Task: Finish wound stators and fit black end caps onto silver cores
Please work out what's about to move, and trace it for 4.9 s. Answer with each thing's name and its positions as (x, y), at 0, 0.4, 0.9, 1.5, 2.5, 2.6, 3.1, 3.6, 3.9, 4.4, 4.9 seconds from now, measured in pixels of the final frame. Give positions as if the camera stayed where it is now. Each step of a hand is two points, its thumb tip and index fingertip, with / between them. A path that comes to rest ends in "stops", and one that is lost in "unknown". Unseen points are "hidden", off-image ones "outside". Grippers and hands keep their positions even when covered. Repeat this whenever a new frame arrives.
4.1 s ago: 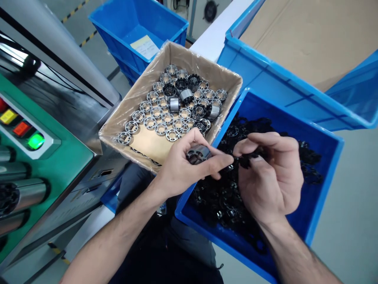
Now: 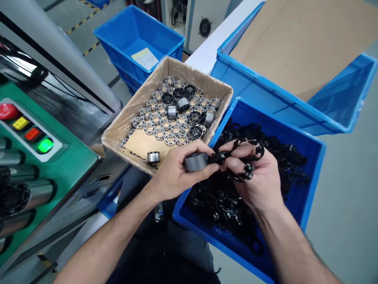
silver stator core: (196, 163) (188, 153) (198, 155) (190, 156) (200, 155) (203, 158) (203, 164) (168, 155) (169, 155) (171, 155) (173, 155)
silver stator core: hidden hidden hidden hidden hidden hidden hidden hidden (169, 147) (194, 152) (198, 155)
bunch of black end caps: (241, 159) (241, 164) (224, 166) (238, 167) (223, 166) (223, 167) (223, 182) (237, 170) (234, 170) (228, 172) (224, 176)
left hand: (226, 173)/(214, 161) (211, 150)/(209, 142) (196, 139)/(209, 146) (191, 133)/(198, 150) (201, 142)/(210, 148) (203, 144)/(211, 147) (214, 155)/(219, 146) (170, 157)/(171, 149) (187, 148)/(178, 131) (195, 133)/(205, 148) (197, 135)/(213, 146)
right hand: (223, 159)/(227, 156) (211, 173)/(226, 151) (196, 173)/(204, 157) (214, 167)/(205, 161) (208, 153)/(213, 150) (209, 153)/(211, 152) (210, 159)/(206, 159) (223, 148)/(229, 132) (214, 153)/(215, 149) (203, 165)/(212, 144) (199, 166)/(206, 147)

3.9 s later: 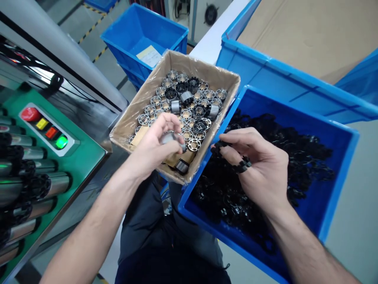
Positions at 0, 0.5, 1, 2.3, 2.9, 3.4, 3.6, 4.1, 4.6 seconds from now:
silver stator core: (170, 140) (196, 146) (201, 148) (193, 147) (198, 143) (205, 152) (206, 151) (206, 155) hidden
bunch of black end caps: (237, 162) (229, 163) (226, 168) (226, 153) (213, 144) (210, 151) (210, 150) (210, 153) hidden
left hand: (187, 140)/(179, 125) (195, 124)/(207, 140) (196, 126)/(216, 138) (200, 122)/(202, 129) (197, 123)/(206, 140) (204, 135)/(215, 145) (203, 136)/(216, 146) (205, 139)/(216, 145) (169, 146)/(164, 142)
right hand: (216, 145)/(216, 140) (204, 157)/(213, 136) (201, 159)/(206, 139) (216, 143)/(213, 138) (205, 156)/(218, 140) (197, 165)/(214, 150) (197, 165)/(212, 149) (194, 166)/(209, 154) (223, 145)/(229, 131)

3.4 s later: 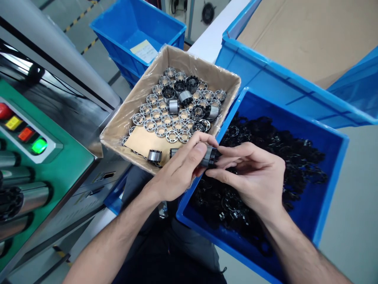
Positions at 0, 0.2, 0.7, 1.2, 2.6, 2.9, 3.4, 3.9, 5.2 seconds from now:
silver stator core: (207, 156) (207, 156) (207, 159) hidden (128, 141) stops
silver stator core: hidden hidden hidden hidden hidden (192, 125) (200, 149) (202, 153) (187, 164)
bunch of black end caps: hidden hidden hidden hidden (236, 143) (240, 143) (228, 162) (226, 165) (233, 164)
left hand: (208, 141)/(218, 150) (208, 142)/(219, 152) (210, 145)/(220, 150) (167, 149)/(161, 144) (190, 140)/(196, 138) (199, 138)/(197, 128) (203, 130)/(208, 147) (203, 134)/(217, 143) (205, 128)/(211, 133)
right hand: (199, 172)/(218, 156) (199, 172)/(217, 156) (196, 174)/(214, 161) (222, 148)/(228, 133) (236, 147)/(225, 136) (237, 142)/(227, 132) (208, 159)/(219, 158) (202, 166)/(212, 145) (209, 164)/(225, 138)

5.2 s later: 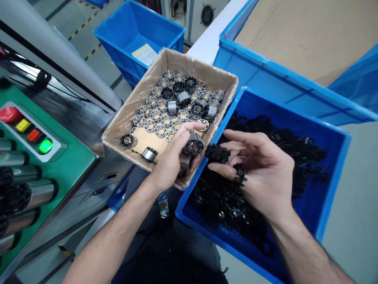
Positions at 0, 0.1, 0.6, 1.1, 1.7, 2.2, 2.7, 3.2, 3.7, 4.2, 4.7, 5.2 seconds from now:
silver stator core: (184, 163) (184, 161) (180, 156) (177, 151) stops
silver stator core: (193, 144) (198, 144) (200, 149) (202, 154) (162, 146) (160, 144) stops
silver stator core: hidden hidden hidden hidden hidden (180, 137) (199, 150) (197, 152) (203, 155) (194, 140) (205, 152) (206, 155)
bunch of black end caps: (227, 161) (229, 159) (225, 163) (222, 167) (241, 157) (225, 169) (225, 171) (226, 174) (231, 179) (224, 159) (213, 155) (212, 158)
left hand: (199, 126)/(207, 132) (205, 132)/(210, 134) (199, 133)/(208, 141) (204, 142)/(214, 143) (167, 148)/(163, 144) (190, 135)/(188, 132) (196, 131)/(210, 141) (198, 138)/(215, 138) (206, 136)/(217, 143) (199, 125)/(203, 128) (205, 137)/(216, 144) (212, 142)/(219, 145)
right hand: (204, 162)/(219, 137) (202, 165)/(218, 140) (203, 163)/(212, 136) (199, 169)/(208, 145) (210, 158)/(224, 131) (198, 179)/(208, 144) (199, 164)/(208, 140) (199, 167)/(205, 147) (205, 159)/(206, 143) (212, 153)/(230, 154) (215, 150)/(210, 147) (212, 151)/(204, 154)

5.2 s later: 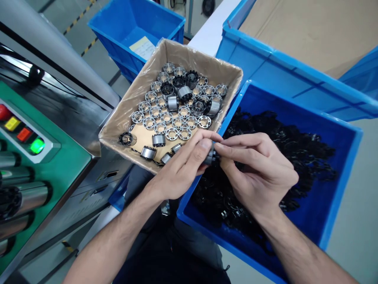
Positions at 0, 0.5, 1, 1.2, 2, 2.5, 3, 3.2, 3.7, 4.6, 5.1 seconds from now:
silver stator core: (210, 154) (165, 149) (140, 147) stops
silver stator core: hidden hidden hidden (194, 135) (193, 142) (198, 149) (208, 152) (209, 154) (209, 157) (176, 142) (207, 154)
bunch of black end caps: hidden hidden hidden hidden (240, 139) (236, 153) (232, 157) (231, 161) (232, 163) (249, 164) (238, 163)
left hand: (216, 140)/(223, 143) (156, 139)/(152, 136) (181, 128)/(188, 128) (189, 130)/(195, 125) (205, 119)/(201, 128) (230, 163)/(211, 150) (212, 142)/(221, 134) (212, 139)/(224, 128) (217, 147)/(226, 134) (193, 123)/(189, 138) (213, 135)/(213, 144)
right hand: (216, 150)/(207, 153) (224, 145)/(226, 127) (235, 146)/(230, 135) (238, 138)/(239, 126) (234, 144)/(233, 128) (222, 148)/(218, 137) (211, 154)/(222, 145) (209, 155)/(218, 149) (208, 162)/(220, 154) (227, 149)/(230, 146) (210, 151)/(222, 147)

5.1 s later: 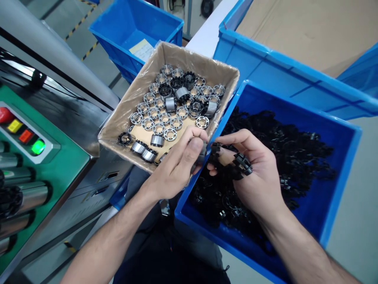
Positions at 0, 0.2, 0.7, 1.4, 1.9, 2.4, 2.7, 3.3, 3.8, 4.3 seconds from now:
silver stator core: (201, 153) (204, 154) (184, 139) (190, 129) (190, 129) (190, 129) (190, 129) (190, 129) (190, 129) hidden
silver stator core: hidden hidden hidden (193, 152) (182, 135) (197, 151) (197, 150) (197, 151) (186, 150) (191, 146)
bunch of black end caps: (232, 162) (231, 163) (245, 154) (243, 161) (229, 164) (221, 168) (219, 170) (218, 171) (242, 154) (226, 160)
left hand: (206, 135)/(209, 144) (205, 137)/(214, 140) (205, 140)/(200, 135) (220, 157)/(211, 148) (197, 130)/(198, 128) (195, 129)/(211, 141) (193, 131)/(207, 146) (195, 132)/(207, 145) (188, 116)/(194, 142) (196, 122)/(202, 137)
right hand: (204, 150)/(217, 147) (203, 149)/(216, 149) (222, 137)/(221, 134) (228, 143)/(219, 159) (202, 160)/(211, 140) (192, 168)/(207, 145) (194, 167)/(200, 144) (194, 166)/(199, 142) (224, 137)/(214, 129) (210, 147)/(215, 146)

